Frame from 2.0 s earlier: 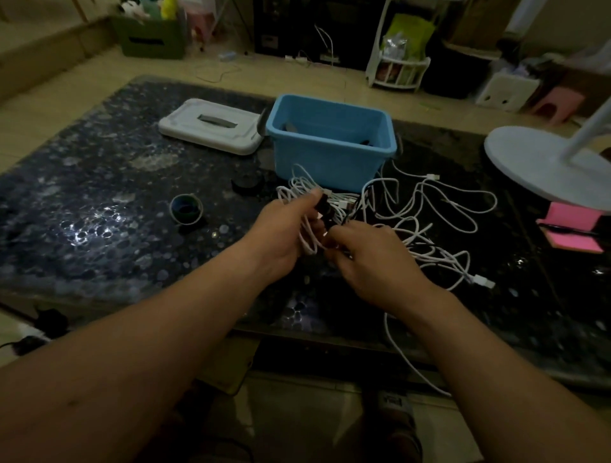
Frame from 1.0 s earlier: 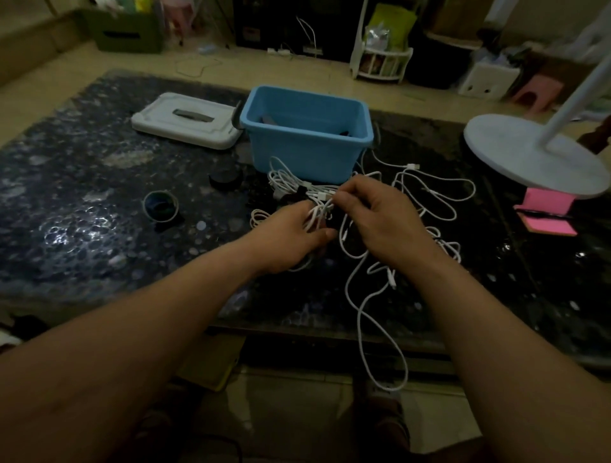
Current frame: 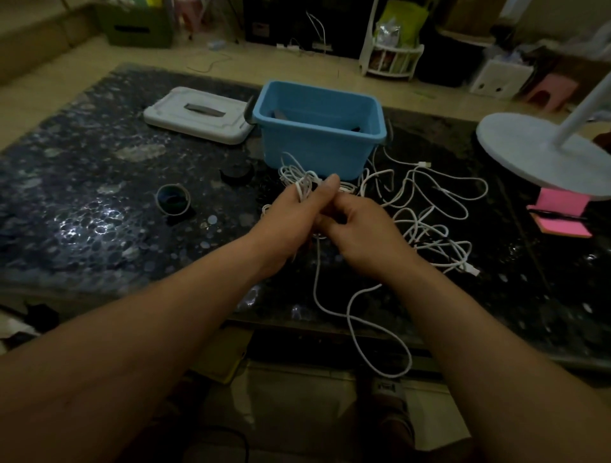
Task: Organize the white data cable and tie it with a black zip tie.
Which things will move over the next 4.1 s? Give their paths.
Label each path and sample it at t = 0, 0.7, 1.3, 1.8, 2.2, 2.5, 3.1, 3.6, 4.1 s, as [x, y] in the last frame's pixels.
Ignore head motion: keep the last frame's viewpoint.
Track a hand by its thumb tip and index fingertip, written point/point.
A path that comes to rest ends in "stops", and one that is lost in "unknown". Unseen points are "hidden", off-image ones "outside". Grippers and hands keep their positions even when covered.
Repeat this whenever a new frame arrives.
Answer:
white data cable: [303, 205] [246, 182] [309, 213] [305, 207] [274, 209] [296, 221] [230, 182] [282, 217] [287, 225]
left hand: [336, 180]/[346, 192] [266, 138]/[262, 167] [328, 223]/[323, 237] [322, 209]/[305, 224] [298, 172]/[291, 196] [328, 193]/[331, 212] [223, 142]/[235, 160] [312, 186]/[306, 208] [315, 218]/[313, 225]
right hand: [312, 215]/[305, 208] [321, 248]/[327, 260] [328, 221]/[332, 216] [341, 215]/[338, 214] [325, 206]/[325, 232] [308, 215]/[309, 232] [312, 241]/[324, 259] [321, 213]/[318, 223] [332, 224]/[337, 231]

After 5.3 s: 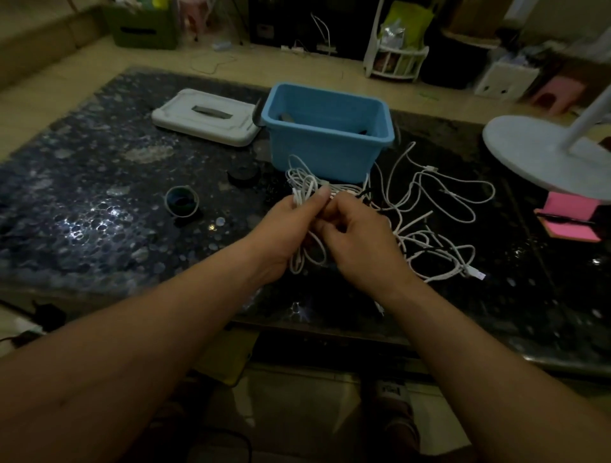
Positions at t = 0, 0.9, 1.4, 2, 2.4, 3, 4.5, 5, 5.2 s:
white data cable: [305, 227] [261, 194] [249, 193] [306, 233] [315, 234] [324, 228] [255, 183] [299, 213] [306, 219]
left hand: [326, 191]/[337, 206] [259, 159]/[273, 172] [264, 138]/[262, 176] [341, 195]/[343, 234] [335, 247]/[340, 246] [340, 243]/[362, 229] [241, 141]/[249, 164] [322, 190]/[329, 205] [335, 203]/[343, 221]
right hand: [315, 218]/[322, 223] [314, 247]/[296, 216] [343, 238]/[344, 246] [330, 218]/[343, 211] [342, 216]/[335, 213] [325, 195]/[338, 216] [320, 231]/[329, 247] [328, 204]/[329, 220] [334, 201]/[347, 206]

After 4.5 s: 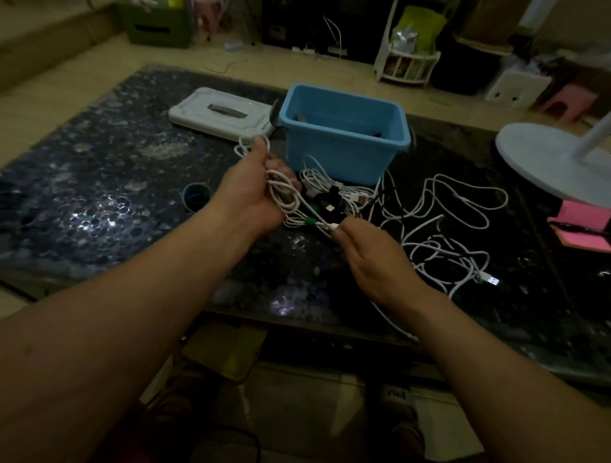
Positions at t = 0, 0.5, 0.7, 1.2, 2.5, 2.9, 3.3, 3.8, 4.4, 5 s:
white data cable: [273, 181] [316, 212] [323, 219] [320, 208] [293, 195] [129, 154] [97, 143] [256, 174] [325, 173] [338, 185]
gray cable tie strap: [196, 196] [196, 196] [196, 196] [196, 196] [196, 196] [198, 191] [209, 182] [298, 184] [363, 179] [361, 196]
left hand: [261, 140]/[269, 162] [340, 190]/[345, 206] [353, 204]/[360, 222] [355, 205]/[365, 204] [287, 222]/[289, 220] [145, 142]/[163, 160] [121, 131]/[139, 147] [273, 179]/[279, 196] [347, 174]/[359, 186] [354, 211]/[366, 214]
right hand: [336, 231]/[343, 248] [345, 205]/[346, 221] [352, 202]/[364, 207] [357, 203]/[344, 201] [274, 177]/[273, 190] [188, 212]/[206, 205] [203, 196]/[210, 200] [296, 188]/[285, 188] [379, 170]/[374, 183] [376, 171]/[371, 201]

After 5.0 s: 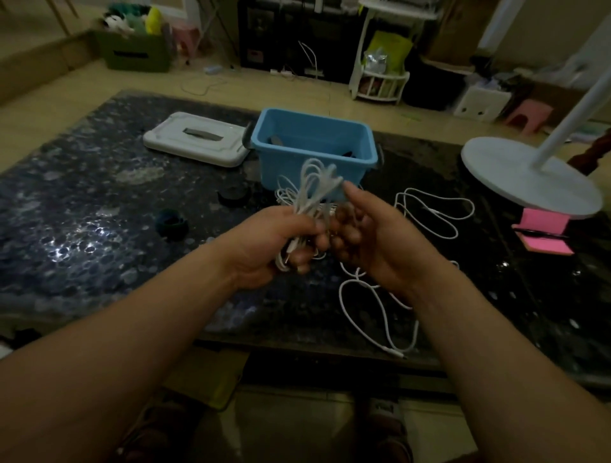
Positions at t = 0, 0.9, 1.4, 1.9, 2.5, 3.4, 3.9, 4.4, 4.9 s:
white data cable: [305, 205] [295, 210] [292, 212] [295, 199] [294, 198] [302, 204] [298, 209] [290, 203] [292, 207]
gray cable tie strap: [329, 215] [281, 213] [300, 216] [300, 203] [298, 202] [300, 209] [302, 212] [296, 201] [300, 206]
left hand: [323, 230]/[334, 232] [295, 238]/[307, 240] [291, 211]/[305, 227] [288, 197]/[303, 208] [293, 188]/[314, 180] [307, 237]/[299, 215] [295, 217]/[295, 219] [292, 198]/[297, 212] [295, 196]/[313, 232]
right hand: [341, 190]/[336, 220] [293, 218]/[293, 237] [299, 213]/[305, 234] [302, 205]/[302, 219] [301, 210]/[294, 210] [303, 211]/[296, 209] [306, 221]/[296, 229] [302, 208]/[309, 222] [297, 207]/[291, 216]

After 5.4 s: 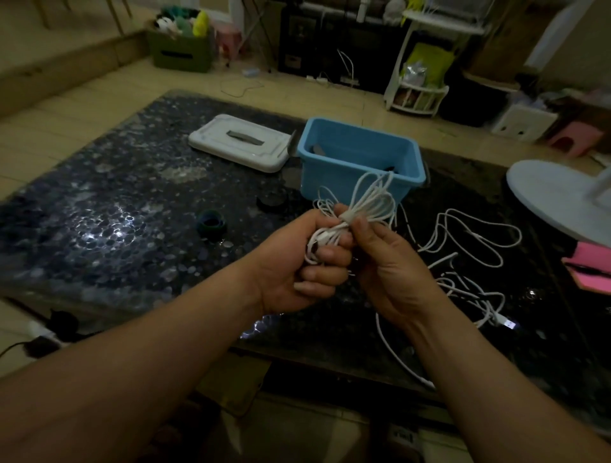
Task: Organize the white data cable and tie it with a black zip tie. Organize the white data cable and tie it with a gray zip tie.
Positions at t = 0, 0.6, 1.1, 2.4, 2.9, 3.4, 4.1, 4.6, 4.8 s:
white data cable: [349, 216] [368, 216] [334, 219] [370, 245] stops
white data cable: [465, 296] [465, 296] [465, 296] [363, 278] [333, 266] [358, 274] [348, 235] [279, 201] [330, 245]
gray cable tie strap: [347, 217] [374, 222] hidden hidden hidden hidden hidden [340, 235] [340, 235]
left hand: [343, 228]/[347, 243] [295, 201]/[306, 217] [301, 208]/[311, 218] [332, 208]/[345, 229] [332, 213]/[347, 227] [373, 244]/[377, 255] [357, 202]/[360, 220] [284, 175]/[282, 179] [355, 218]/[355, 234]
right hand: [355, 222]/[334, 216] [346, 221]/[371, 225] [345, 238]/[342, 230] [400, 312]/[401, 305] [371, 225]/[374, 250] [372, 212]/[380, 237] [360, 253]/[356, 249] [374, 269]/[382, 280] [386, 246]/[378, 245]

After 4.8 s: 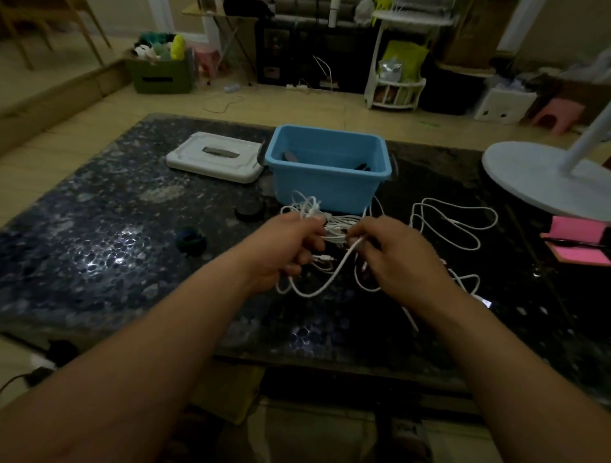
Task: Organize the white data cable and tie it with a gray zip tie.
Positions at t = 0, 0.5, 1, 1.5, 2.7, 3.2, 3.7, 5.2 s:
white data cable: [298, 246] [309, 246] [315, 247] [294, 219] [297, 246] [312, 253] [242, 208] [312, 244]
left hand: [321, 218]/[324, 232] [325, 225]/[337, 237] [343, 219]/[347, 234] [296, 202]/[310, 213] [318, 238]/[332, 239] [332, 219]/[347, 234] [235, 167]/[246, 187] [342, 220]/[340, 236]
right hand: [353, 242]/[346, 241] [364, 242]/[356, 241] [362, 237]/[361, 232] [346, 247]/[347, 243] [366, 246]/[366, 259] [325, 244]/[315, 250] [343, 259]/[357, 276] [328, 243]/[323, 240]

